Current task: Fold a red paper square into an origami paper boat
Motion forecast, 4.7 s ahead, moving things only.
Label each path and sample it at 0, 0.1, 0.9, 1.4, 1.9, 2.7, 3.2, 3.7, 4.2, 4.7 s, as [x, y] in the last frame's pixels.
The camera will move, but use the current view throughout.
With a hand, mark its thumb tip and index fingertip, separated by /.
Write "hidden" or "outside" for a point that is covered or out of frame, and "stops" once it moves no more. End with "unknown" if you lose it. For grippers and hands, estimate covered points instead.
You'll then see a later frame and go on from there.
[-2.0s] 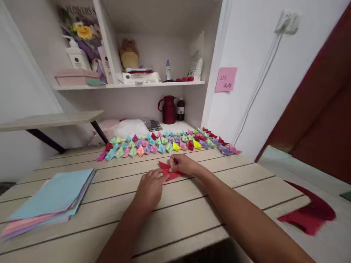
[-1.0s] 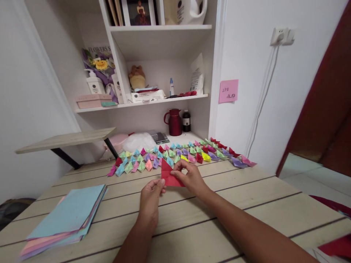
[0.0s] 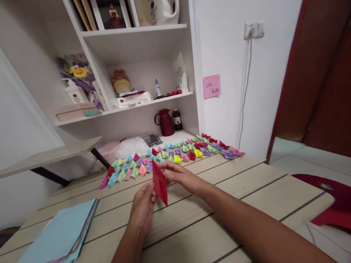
red origami paper: [160, 183] [159, 184] [157, 187] [164, 193] [160, 192] [158, 190] [152, 182] [151, 182] [157, 189] [161, 192]
left hand: [156, 183]/[155, 191] [156, 183]/[155, 189] [156, 182]/[157, 185] [159, 184]/[159, 194] [160, 183]/[161, 186] [159, 183]/[161, 183] [148, 180]/[151, 182] [148, 179]/[150, 181] [158, 180]/[160, 184] [160, 180]/[161, 183]
right hand: [165, 173]/[158, 170] [164, 179]/[157, 169] [165, 169]/[159, 162] [164, 175]/[159, 163] [163, 178]/[157, 172] [162, 182]/[155, 168] [158, 202]/[148, 176] [158, 198]/[148, 177] [163, 171]/[160, 162] [164, 177]/[159, 163]

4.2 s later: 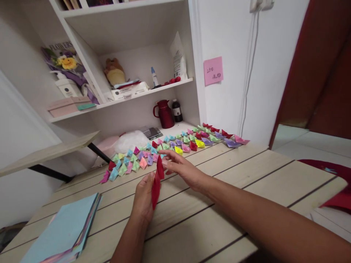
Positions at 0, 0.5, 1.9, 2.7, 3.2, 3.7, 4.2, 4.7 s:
red origami paper: [157, 182] [162, 184] [165, 182] [170, 190] [173, 191] [173, 193] [174, 192] [175, 191]
left hand: [158, 172]/[160, 176] [160, 172]/[162, 176] [159, 174]/[160, 180] [160, 182]/[161, 175] [160, 188]/[167, 187] [158, 192]/[170, 191] [162, 193]/[173, 192] [165, 192]/[170, 192]
right hand: [163, 163]/[159, 154] [164, 169]/[158, 155] [167, 178]/[163, 156] [173, 181]/[169, 179] [175, 185]/[168, 186] [181, 187]/[173, 192] [183, 190]/[176, 190] [175, 184]/[178, 187]

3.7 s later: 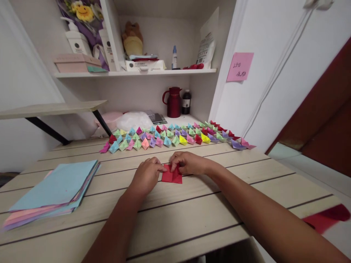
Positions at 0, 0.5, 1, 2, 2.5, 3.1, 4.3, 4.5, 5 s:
red origami paper: [172, 175] [173, 174] [174, 173] [176, 172] [175, 178] [176, 180] [172, 157] [174, 156] [172, 159]
left hand: [157, 171]/[169, 173] [162, 173]/[172, 174] [165, 172]/[170, 173] [168, 174]/[169, 179] [172, 176]/[171, 166] [174, 178]/[170, 167] [173, 157]/[171, 155] [175, 156]/[175, 155] [172, 162]/[169, 161]
right hand: [181, 171]/[172, 174] [182, 174]/[176, 173] [176, 167]/[178, 171] [178, 164]/[178, 159] [175, 171]/[173, 166] [176, 176]/[180, 172] [172, 167]/[171, 155] [173, 162]/[175, 158] [176, 163]/[180, 164]

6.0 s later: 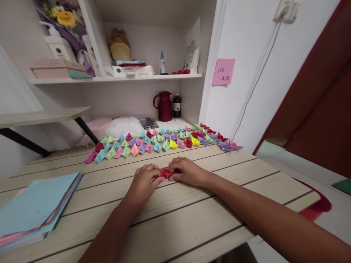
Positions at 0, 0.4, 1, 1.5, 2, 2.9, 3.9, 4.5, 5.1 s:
red origami paper: [166, 173] [166, 172] [166, 175] [166, 175] [169, 175] [165, 174] [160, 172] stops
left hand: [163, 178]/[163, 182] [162, 174]/[160, 180] [158, 173]/[153, 177] [160, 174]/[162, 174] [159, 175]/[163, 175] [163, 178]/[158, 174] [166, 177]/[158, 159] [164, 176]/[154, 154] [166, 175]/[166, 170]
right hand: [169, 178]/[172, 177] [169, 171]/[174, 173] [171, 174]/[165, 171] [172, 174]/[166, 172] [174, 165]/[172, 164] [170, 178]/[170, 171] [165, 175]/[166, 174] [167, 170]/[168, 171] [170, 165]/[168, 168]

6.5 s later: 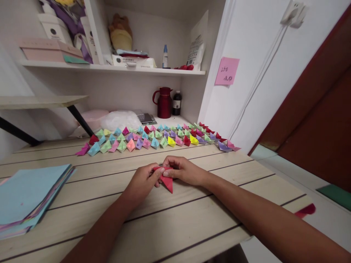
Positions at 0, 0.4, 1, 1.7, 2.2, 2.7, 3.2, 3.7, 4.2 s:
red origami paper: [166, 179] [168, 179] [166, 165] [169, 165] [169, 167] [170, 172] [163, 164] [164, 163] [163, 162]
left hand: [165, 168]/[163, 180] [164, 166]/[163, 179] [171, 169]/[170, 170] [163, 161]/[171, 169] [169, 166]/[170, 170] [169, 170]/[172, 178] [167, 167]/[167, 172] [163, 161]/[167, 168] [160, 159]/[162, 159]
right hand: [164, 175]/[167, 174] [164, 172]/[168, 174] [167, 161]/[169, 162] [170, 158]/[169, 162] [171, 159]/[169, 162] [171, 161]/[171, 163] [167, 159]/[168, 165] [165, 162]/[169, 165] [166, 159]/[172, 159]

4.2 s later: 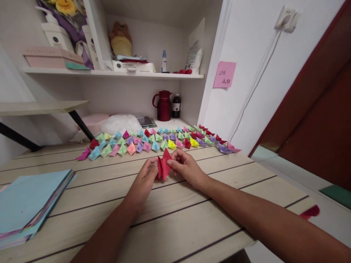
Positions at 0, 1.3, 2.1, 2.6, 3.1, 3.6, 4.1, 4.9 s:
red origami paper: [164, 165] [171, 161] [169, 161] [168, 161] [168, 161] [166, 163] [167, 172] [162, 167]
left hand: [161, 162]/[163, 162] [161, 171]/[165, 168] [165, 166]/[163, 170] [165, 167]/[163, 173] [165, 166]/[162, 172] [165, 165]/[163, 163] [167, 165]/[169, 167] [162, 163]/[160, 156]
right hand: [168, 162]/[173, 163] [167, 169]/[165, 159] [167, 172]/[165, 159] [167, 165]/[168, 169] [167, 166]/[167, 169] [166, 172]/[169, 171] [174, 154]/[169, 161] [170, 162]/[170, 168]

